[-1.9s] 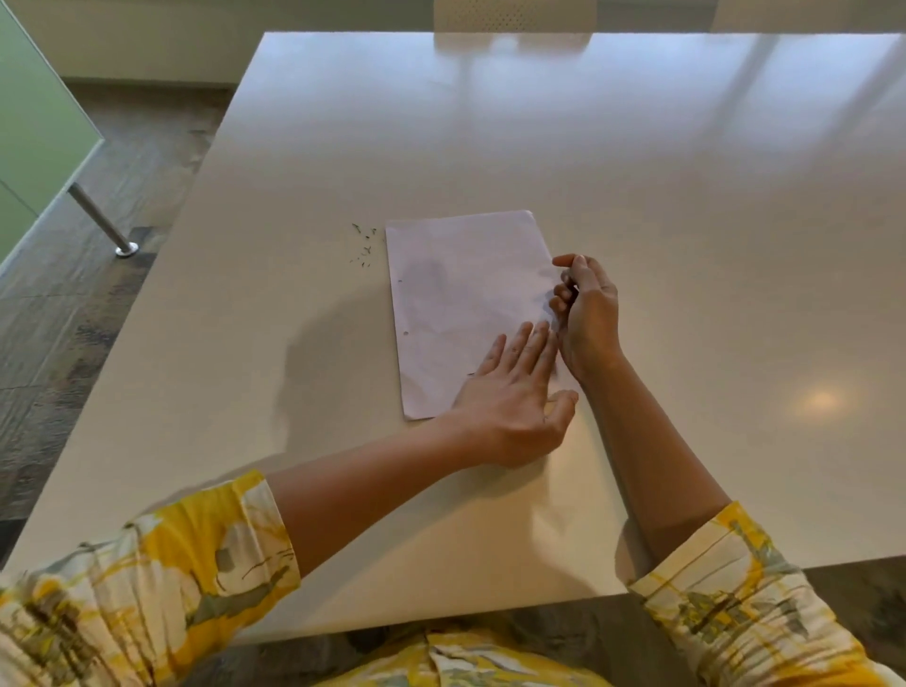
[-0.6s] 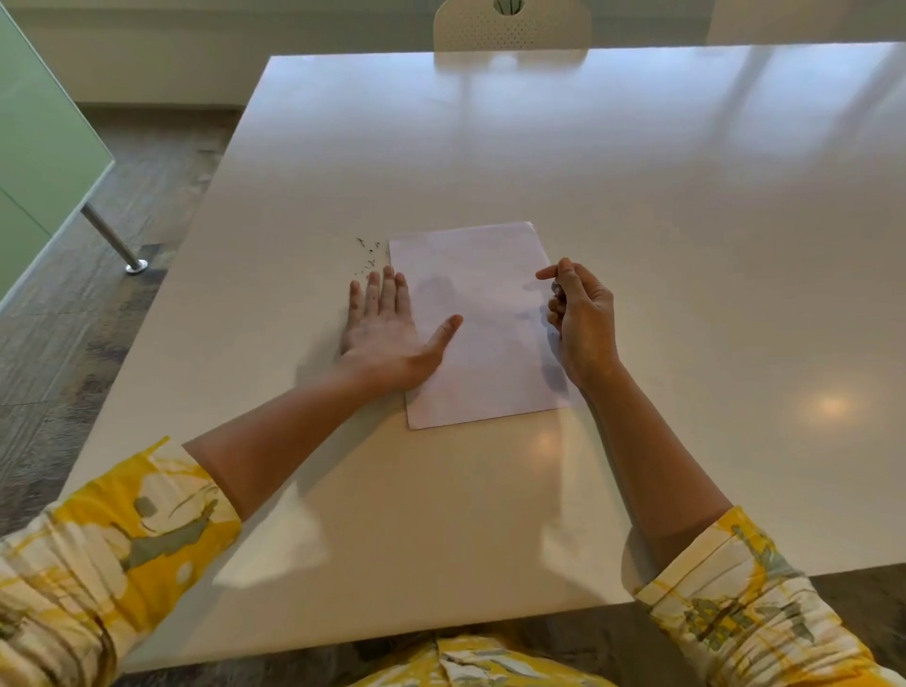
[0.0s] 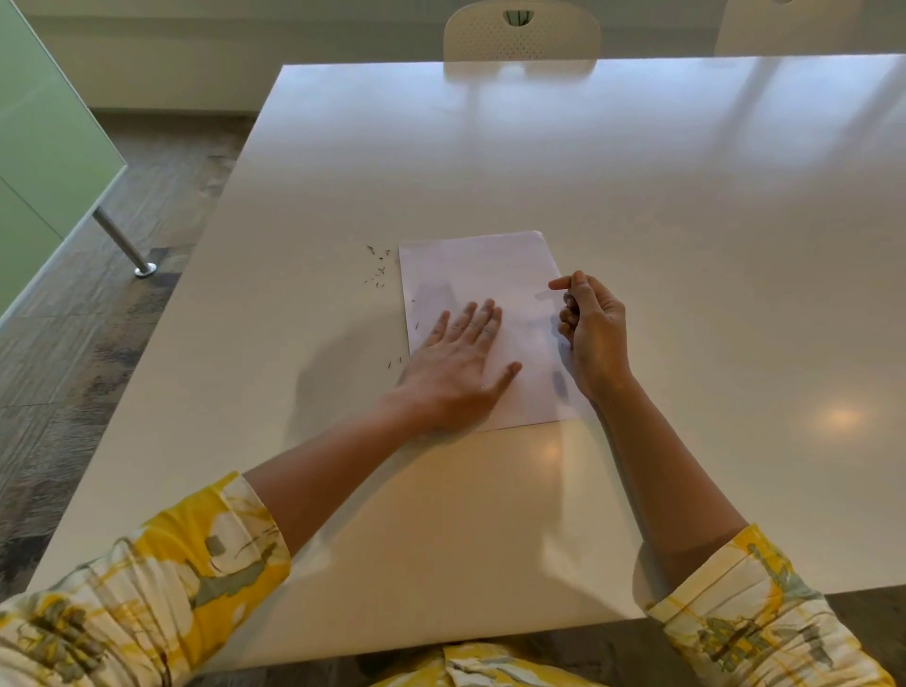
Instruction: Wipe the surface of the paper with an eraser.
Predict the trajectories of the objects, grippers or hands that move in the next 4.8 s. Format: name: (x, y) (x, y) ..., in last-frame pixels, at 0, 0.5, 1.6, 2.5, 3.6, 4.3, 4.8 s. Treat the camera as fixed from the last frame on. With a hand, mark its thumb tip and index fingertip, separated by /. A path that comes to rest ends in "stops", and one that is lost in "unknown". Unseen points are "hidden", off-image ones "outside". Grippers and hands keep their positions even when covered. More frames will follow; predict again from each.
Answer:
small gray eraser: (572, 305) (572, 310) (570, 306) (556, 302) (557, 304) (609, 299) (643, 297)
left hand: (512, 361)/(491, 305) (430, 304)/(395, 260) (529, 356)/(505, 298) (512, 330)/(480, 276) (423, 262)/(375, 236) (405, 259)/(396, 237) (461, 274)/(440, 254)
right hand: (579, 282)/(549, 290) (575, 285)/(548, 291) (574, 284)/(548, 291) (541, 296)/(527, 293) (539, 294)/(526, 294) (557, 270)/(536, 303) (639, 296)/(637, 295)

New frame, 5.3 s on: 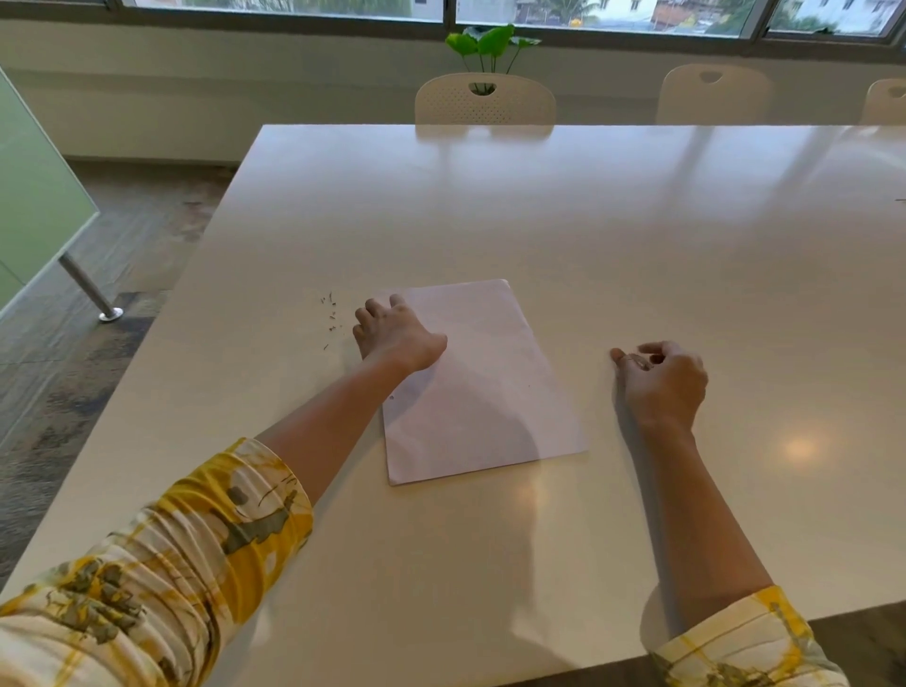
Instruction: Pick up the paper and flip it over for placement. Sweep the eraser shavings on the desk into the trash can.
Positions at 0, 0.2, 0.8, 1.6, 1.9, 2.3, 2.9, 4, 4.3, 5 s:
white paper sheets: (467, 374) (467, 374) (468, 374) (479, 298) (498, 203) (512, 222) (500, 245) (480, 298) stops
small gray eraser: (653, 360) (638, 348) (596, 313) stops
left hand: (437, 334)/(396, 311) (435, 334)/(392, 308) (443, 343)/(379, 302) (443, 258)/(406, 264) (445, 179)/(425, 173) (468, 255)/(446, 239) (470, 295)/(453, 291) (451, 308)/(400, 295) (447, 306)/(406, 299) (356, 287)/(335, 287)
right hand: (621, 349)/(641, 353) (601, 326)/(595, 336) (506, 333)/(538, 349) (542, 281)/(535, 264) (571, 222)/(568, 212) (566, 273)/(568, 258) (551, 279)/(553, 278) (612, 354)/(641, 329) (621, 323)/(624, 314) (451, 391)/(507, 348)

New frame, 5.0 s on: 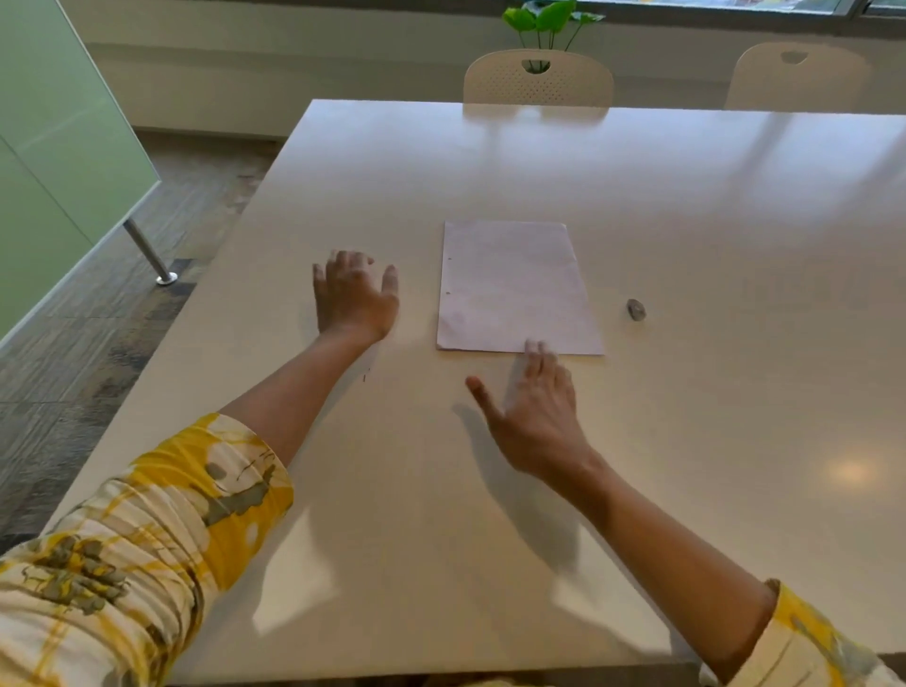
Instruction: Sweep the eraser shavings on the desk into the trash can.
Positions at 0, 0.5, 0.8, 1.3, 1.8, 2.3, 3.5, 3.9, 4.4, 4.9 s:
left hand: (386, 267)/(367, 265) (326, 300)/(302, 294) (327, 304)/(306, 288) (326, 303)/(315, 285) (328, 311)/(327, 292) (322, 311)/(321, 297) (309, 299)/(314, 280) (288, 281)/(299, 272) (284, 277)/(302, 274) (271, 275)/(301, 276)
right hand: (473, 378)/(535, 339) (352, 408)/(430, 360) (354, 385)/(421, 334) (297, 368)/(374, 329) (303, 373)/(372, 330) (352, 400)/(457, 371) (324, 271)/(356, 243) (305, 301)/(299, 291) (297, 332)/(305, 291) (361, 314)/(347, 298)

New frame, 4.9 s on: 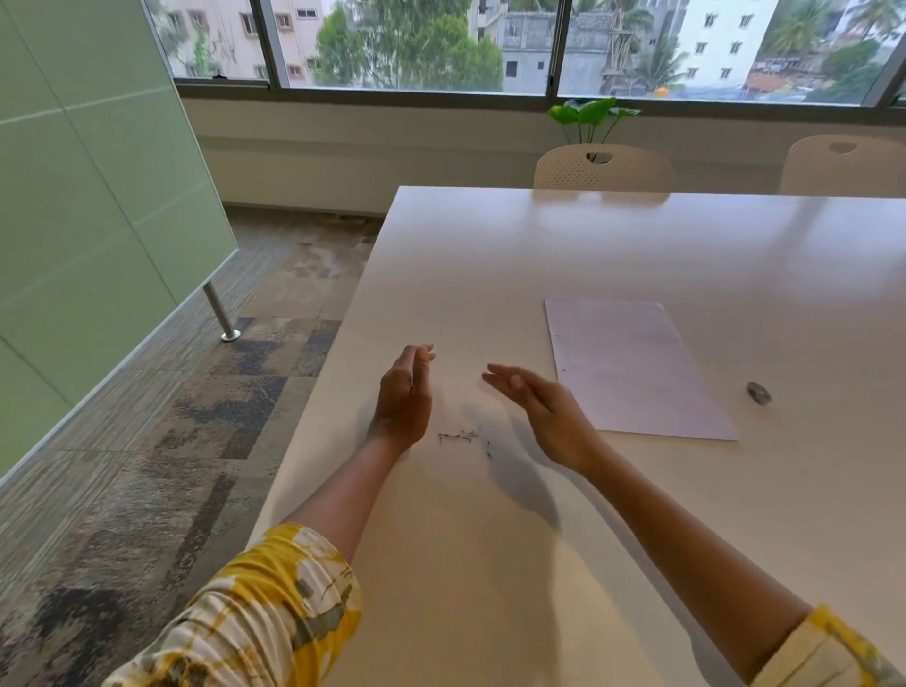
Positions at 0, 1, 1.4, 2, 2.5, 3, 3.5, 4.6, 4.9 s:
dark eraser shavings: (462, 436) (462, 436) (462, 436) (444, 437) (457, 441) (457, 441) (453, 441) (408, 459) (393, 465)
left hand: (421, 353)/(436, 351) (416, 350)/(437, 356) (418, 350)/(438, 357) (408, 354)/(430, 354) (424, 368)/(441, 369) (426, 369)/(444, 371) (412, 364)/(439, 369) (334, 367)/(368, 375) (336, 370)/(369, 379)
right hand: (507, 393)/(488, 375) (468, 356)/(465, 362) (470, 381)/(453, 368) (451, 413)/(453, 394) (505, 431)/(482, 423) (502, 485)/(589, 453) (424, 441)/(488, 408) (374, 434)/(379, 415) (430, 384)/(399, 379)

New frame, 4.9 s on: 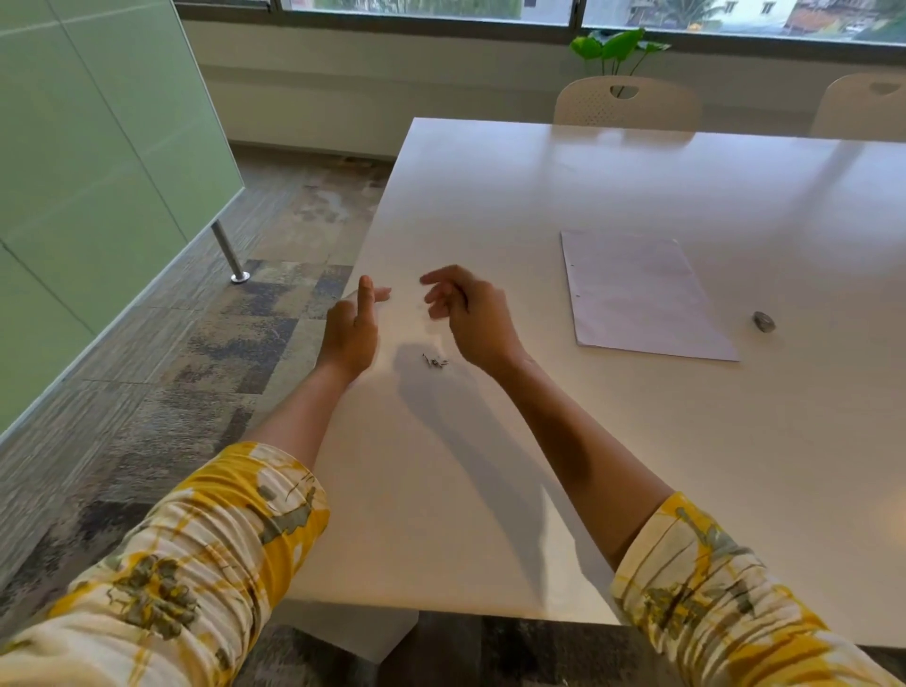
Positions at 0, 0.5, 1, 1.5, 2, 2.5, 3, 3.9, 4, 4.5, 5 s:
left hand: (364, 279)/(393, 295) (371, 281)/(396, 297) (375, 284)/(401, 305) (367, 278)/(401, 302) (360, 277)/(396, 297) (363, 277)/(396, 297) (362, 275)/(394, 296) (376, 276)/(394, 285) (376, 276)/(394, 287) (376, 279)/(396, 292) (384, 284)/(405, 304)
right hand: (453, 294)/(424, 289) (425, 339)/(416, 300) (455, 369)/(524, 334) (376, 359)/(427, 321) (461, 322)/(446, 307) (408, 335)/(446, 304) (491, 287)/(473, 300) (395, 318)/(401, 284) (389, 334)/(388, 297) (495, 293)/(467, 304) (489, 384)/(545, 355)

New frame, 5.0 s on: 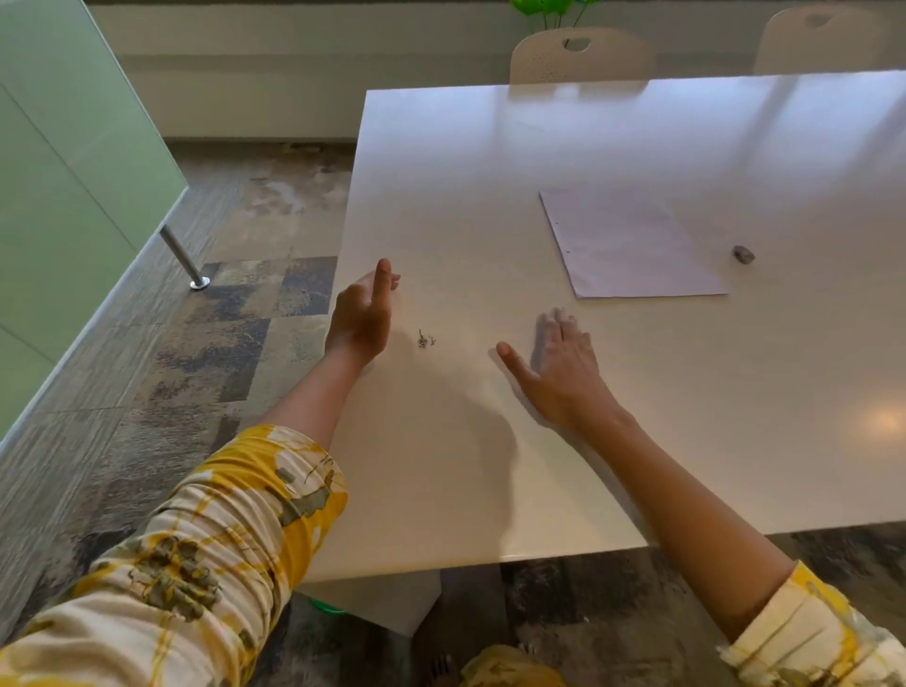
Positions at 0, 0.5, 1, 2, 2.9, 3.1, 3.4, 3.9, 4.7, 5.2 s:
green trash can: (326, 606) (326, 606) (326, 606) (326, 606) (326, 606) (326, 606) (326, 606) (326, 606) (326, 606) (331, 580)
left hand: (382, 260)/(402, 280) (382, 261)/(406, 279) (373, 261)/(403, 275) (374, 260)/(397, 271) (245, 359)/(253, 350) (174, 390)/(187, 381) (97, 435)/(117, 423) (67, 516)/(89, 506) (266, 579)/(272, 578) (303, 572)/(307, 575)
right hand: (503, 346)/(549, 311) (488, 366)/(577, 334) (386, 332)/(453, 300) (436, 269)/(430, 279) (321, 309)/(330, 289) (235, 329)/(251, 308) (121, 381)/(150, 385) (155, 483)/(155, 496) (332, 566)/(352, 546) (374, 566)/(378, 550)

